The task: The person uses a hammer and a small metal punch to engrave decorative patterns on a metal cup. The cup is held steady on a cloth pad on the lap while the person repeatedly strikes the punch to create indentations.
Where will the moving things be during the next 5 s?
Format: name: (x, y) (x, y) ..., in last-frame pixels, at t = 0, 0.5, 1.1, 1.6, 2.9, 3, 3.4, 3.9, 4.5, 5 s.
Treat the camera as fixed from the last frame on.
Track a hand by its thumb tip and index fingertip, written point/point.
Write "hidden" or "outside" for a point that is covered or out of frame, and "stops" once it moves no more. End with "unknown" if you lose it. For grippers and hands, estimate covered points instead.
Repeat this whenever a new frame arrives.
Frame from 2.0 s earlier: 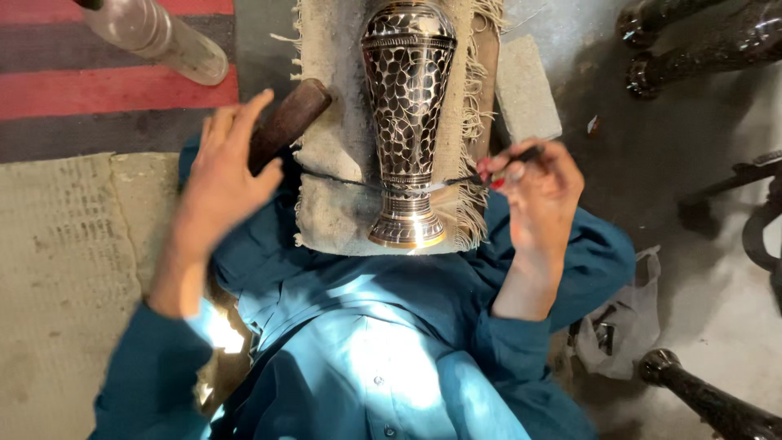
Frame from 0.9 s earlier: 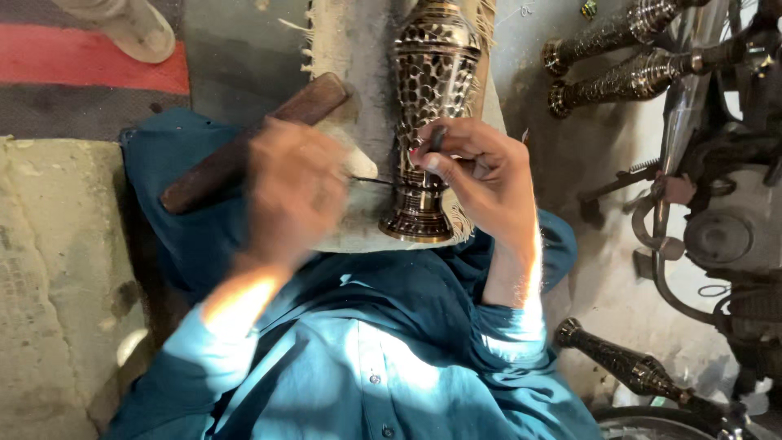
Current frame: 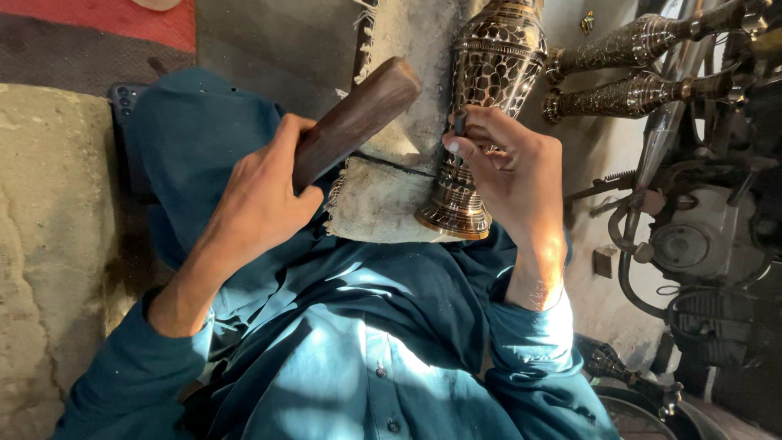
dark wooden mallet stick: (320, 147) (332, 128) (335, 130) (328, 131) (339, 124) (329, 129) (332, 129) (334, 122) (353, 131) (352, 122)
small metal punch: (458, 126) (454, 135) (455, 134) (451, 139) (451, 139) (450, 143) (455, 145) (457, 145) (462, 147) (465, 144)
left hand: (314, 184)/(310, 127) (322, 156)/(355, 82) (315, 150)/(349, 77) (314, 154)/(353, 77) (314, 155)/(346, 65) (305, 150)/(353, 74) (309, 152)/(365, 75) (316, 144)/(372, 72) (330, 160)/(383, 65) (318, 143)/(396, 71)
right hand: (457, 141)/(459, 115) (450, 146)/(453, 118) (453, 148)/(453, 122) (449, 150)/(449, 127) (452, 155)/(454, 127) (448, 157)/(453, 134) (452, 156)/(452, 128) (451, 160)/(455, 135) (456, 158)/(463, 133) (459, 161)/(469, 128)

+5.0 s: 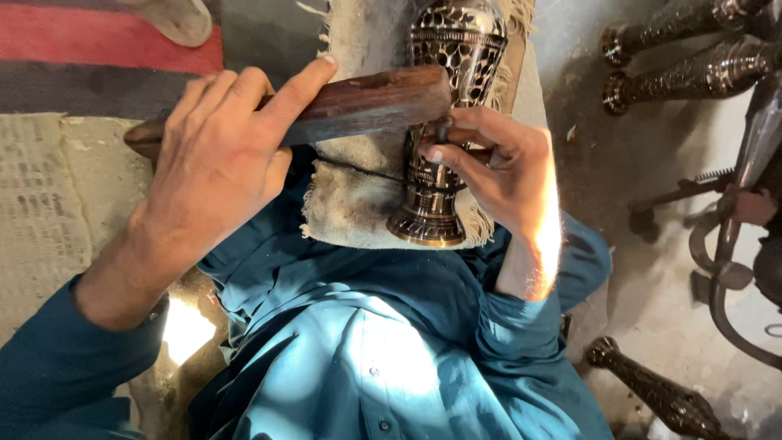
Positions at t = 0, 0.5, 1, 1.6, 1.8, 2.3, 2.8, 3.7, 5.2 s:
dark wooden mallet stick: (291, 115) (304, 110) (328, 108) (354, 113) (367, 117) (385, 117) (408, 102) (450, 100) (288, 179)
small metal punch: (441, 132) (449, 132) (459, 134) (474, 139) (476, 141) (492, 138) (497, 137) (514, 136) (622, 134)
left hand: (278, 137)/(324, 61) (290, 135)/(332, 53) (301, 148)/(348, 45) (321, 138)/(401, 56) (343, 154)/(405, 44) (341, 144)/(429, 59) (356, 126)/(448, 40) (385, 123)/(494, 47) (298, 216)/(281, 174)
right hand: (434, 151)/(445, 114) (443, 153)/(446, 117) (453, 152)/(460, 115) (467, 159)/(470, 125) (470, 157)/(474, 129) (489, 157)/(491, 125) (492, 156)/(495, 132) (504, 156)/(518, 123) (626, 129)/(629, 118)

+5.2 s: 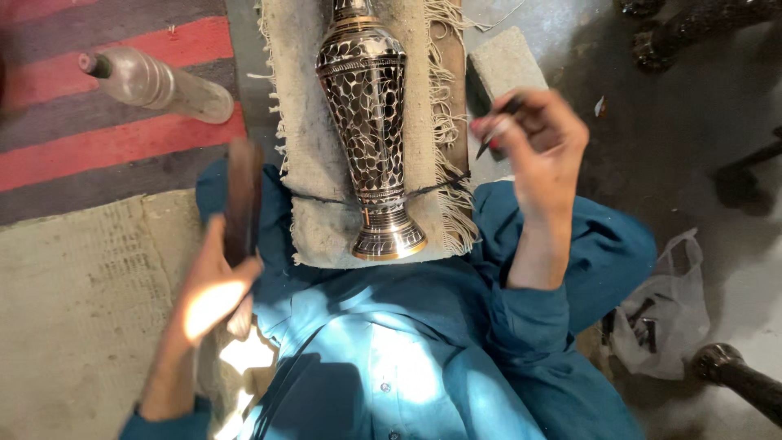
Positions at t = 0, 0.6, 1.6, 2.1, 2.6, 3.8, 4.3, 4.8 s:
dark wooden mallet stick: (242, 232) (255, 357) (266, 309) (210, 296) (211, 235) (174, 207) (168, 205) (159, 199)
small metal punch: (499, 126) (430, 189) (411, 208) (283, 191) (279, 190) (283, 195) (284, 192) (292, 188)
black cord loop: (376, 202) (370, 187) (330, 132) stops
left hand: (257, 260)/(240, 229) (283, 238)/(288, 218) (270, 315)/(251, 309) (218, 320)/(224, 287) (233, 269)/(225, 224) (225, 219)/(193, 170) (224, 213)/(191, 168) (214, 217)/(178, 162)
right hand: (497, 121)/(501, 108) (417, 188)/(423, 188) (412, 208)/(415, 191) (286, 207)/(278, 187) (282, 199)/(272, 178) (284, 200)/(276, 177) (286, 201)/(277, 177) (296, 202)/(285, 179)

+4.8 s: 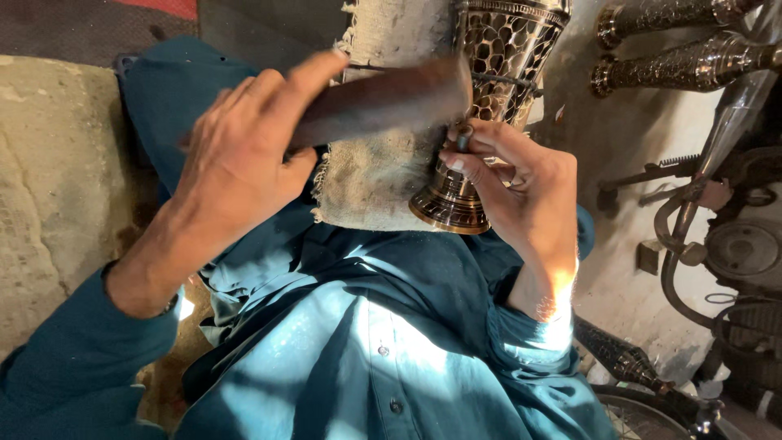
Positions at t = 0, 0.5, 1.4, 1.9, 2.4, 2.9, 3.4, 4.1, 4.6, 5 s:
dark wooden mallet stick: (330, 114) (339, 107) (347, 111) (325, 120) (357, 104) (364, 87) (371, 106) (352, 122) (358, 113) (392, 109)
small metal punch: (463, 141) (470, 142) (481, 145) (486, 152) (492, 151) (497, 151) (504, 153) (511, 164) (519, 165) (526, 158)
left hand: (310, 145)/(336, 59) (316, 145)/(354, 65) (326, 132)/(379, 69) (334, 131)/(386, 68) (355, 139)/(412, 67) (358, 136)/(441, 69) (371, 148)/(457, 73) (390, 152)/(488, 79) (404, 151)/(507, 77) (425, 146)/(529, 75)
right hand: (459, 157)/(459, 127) (466, 157)/(464, 129) (473, 159)/(477, 129) (479, 161)/(486, 134) (487, 171)/(498, 134) (490, 171)/(495, 140) (503, 171)/(508, 136) (513, 173)/(512, 149) (518, 177)/(521, 160) (525, 178)/(523, 162)

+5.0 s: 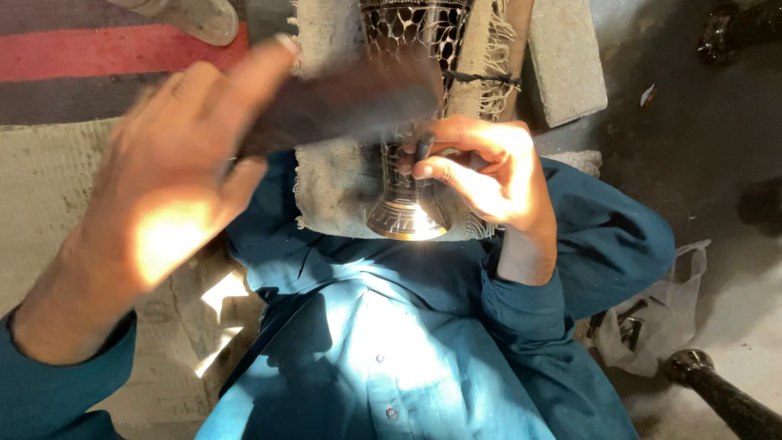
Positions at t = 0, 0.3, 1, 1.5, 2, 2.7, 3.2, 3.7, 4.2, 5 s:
dark wooden mallet stick: (275, 116) (259, 116) (231, 66) (252, 92) (252, 92) (251, 113) (275, 157) (254, 127) (275, 129) (266, 144)
small metal punch: (423, 148) (428, 152) (551, 121) (505, 199) (472, 161) (321, 142) (312, 142) (314, 143) (310, 144) (320, 149)
left hand: (253, 145)/(285, 59) (258, 140)/(305, 54) (240, 125)/(216, 34) (335, 175)/(336, 152) (395, 258)/(404, 251) (230, 144)/(209, 103) (235, 192)/(221, 145) (215, 173)/(165, 108) (235, 167)/(200, 105) (235, 163)/(207, 103)
right hand: (425, 170)/(422, 152) (430, 169)/(426, 148) (562, 118)/(562, 102) (509, 200)/(515, 182) (475, 154)/(491, 129) (323, 158)/(315, 133) (311, 155)/(309, 124) (315, 155)/(310, 123) (311, 158)/(306, 126) (321, 160)/(314, 126)

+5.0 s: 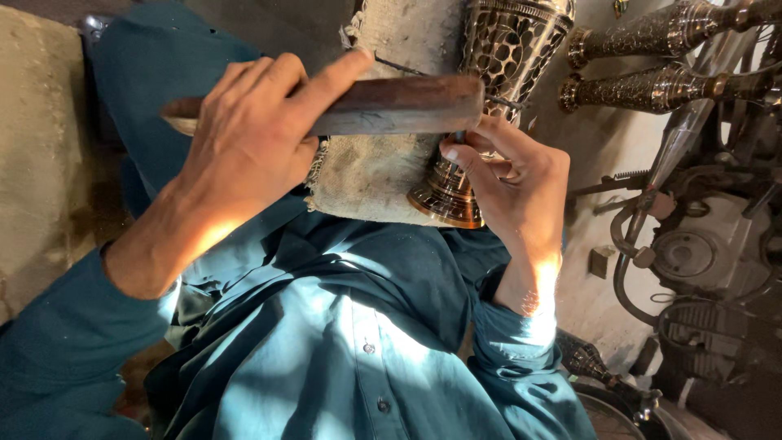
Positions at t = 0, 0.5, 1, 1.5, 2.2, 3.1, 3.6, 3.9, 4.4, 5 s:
dark wooden mallet stick: (328, 109) (352, 91) (354, 99) (338, 110) (349, 107) (355, 106) (374, 103) (395, 100) (389, 113) (415, 85)
small metal punch: (458, 137) (467, 134) (474, 138) (485, 142) hidden (505, 153) (512, 153) (517, 148) (523, 158) (532, 155)
left hand: (311, 127)/(358, 56) (325, 135)/(368, 51) (322, 125)/(385, 61) (338, 129)/(401, 61) (358, 123)/(431, 51) (369, 116)/(455, 52) (378, 120)/(471, 63) (395, 136)/(482, 60) (407, 151)/(499, 66) (427, 152)/(521, 70)
right hand: (456, 148)/(459, 113) (464, 149)/(470, 121) (472, 152)/(480, 122) (480, 153)/(487, 126) (490, 155)/(499, 123) (497, 163)/(510, 129) (505, 167)/(513, 133) (508, 166)/(515, 132) (524, 167)/(526, 136) (528, 173)/(534, 142)

